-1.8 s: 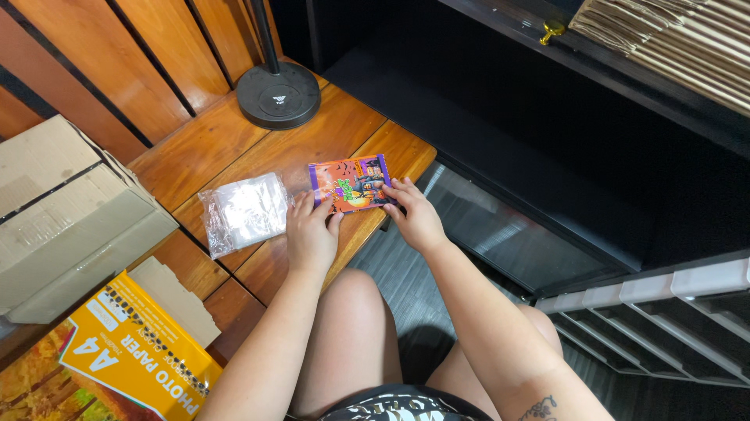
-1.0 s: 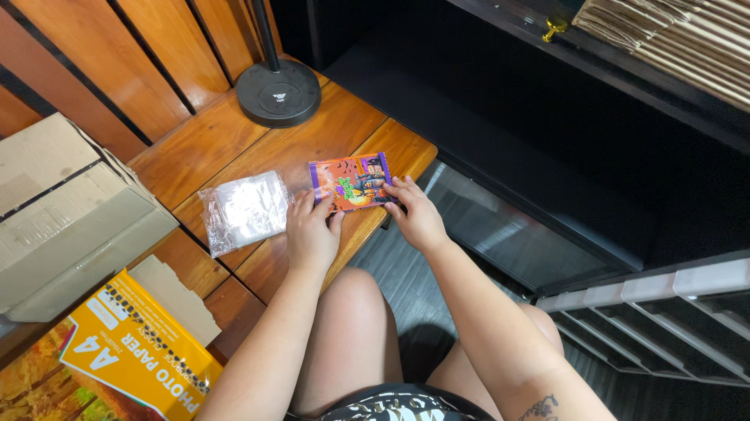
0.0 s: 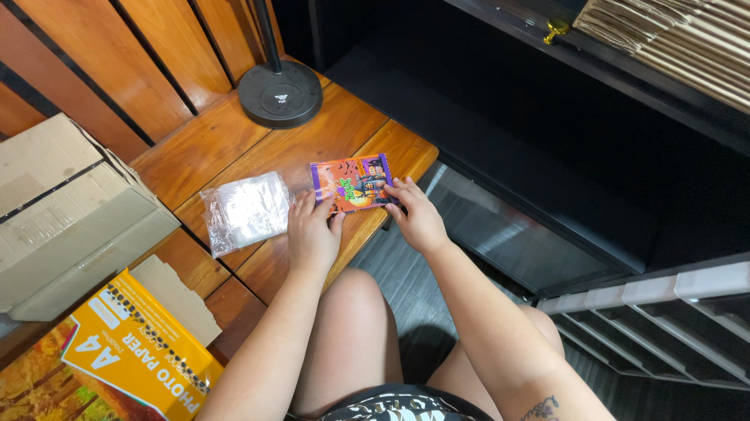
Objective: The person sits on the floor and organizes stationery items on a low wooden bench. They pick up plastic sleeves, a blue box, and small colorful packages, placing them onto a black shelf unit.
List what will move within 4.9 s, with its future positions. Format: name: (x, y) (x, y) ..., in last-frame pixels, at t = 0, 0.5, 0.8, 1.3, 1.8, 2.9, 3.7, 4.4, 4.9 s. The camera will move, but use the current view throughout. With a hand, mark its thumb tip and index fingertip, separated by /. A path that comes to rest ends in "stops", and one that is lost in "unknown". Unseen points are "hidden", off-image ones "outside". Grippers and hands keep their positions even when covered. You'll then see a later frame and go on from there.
orange and purple Halloween packet with green lettering: (353, 184) (353, 184) (353, 184) (353, 184) (353, 184) (355, 176) outside outside outside
left hand: (342, 215)/(332, 199) (342, 214)/(332, 198) (342, 214)/(332, 198) (342, 214)/(332, 198) (342, 213)/(332, 197) (337, 198)/(331, 188) outside outside outside
right hand: (386, 206)/(385, 187) (386, 205)/(385, 188) (386, 205)/(385, 187) (387, 205)/(385, 187) (386, 206)/(385, 187) (393, 185)/(389, 177) outside outside outside

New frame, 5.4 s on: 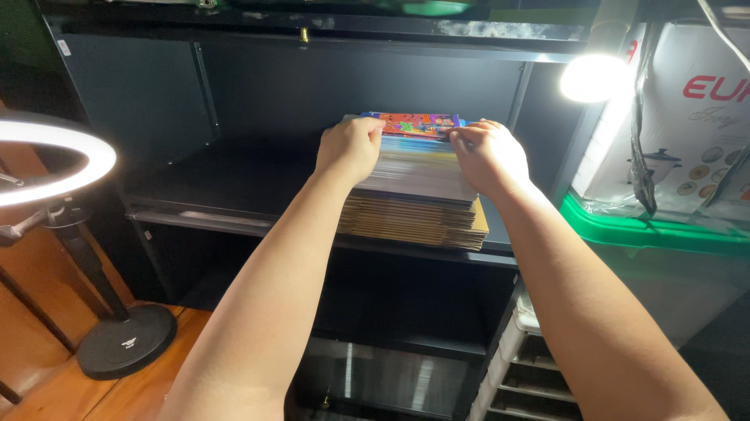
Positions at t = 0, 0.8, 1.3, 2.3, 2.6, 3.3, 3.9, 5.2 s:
left hand: (377, 128)/(383, 128) (354, 162)/(347, 133) (240, 355)/(233, 338) outside outside/(189, 417) outside stops
right hand: (452, 138)/(452, 132) (449, 140)/(443, 130) (352, 277)/(347, 270) (255, 407)/(248, 386) (256, 404)/(247, 375) (255, 403)/(245, 384) stops

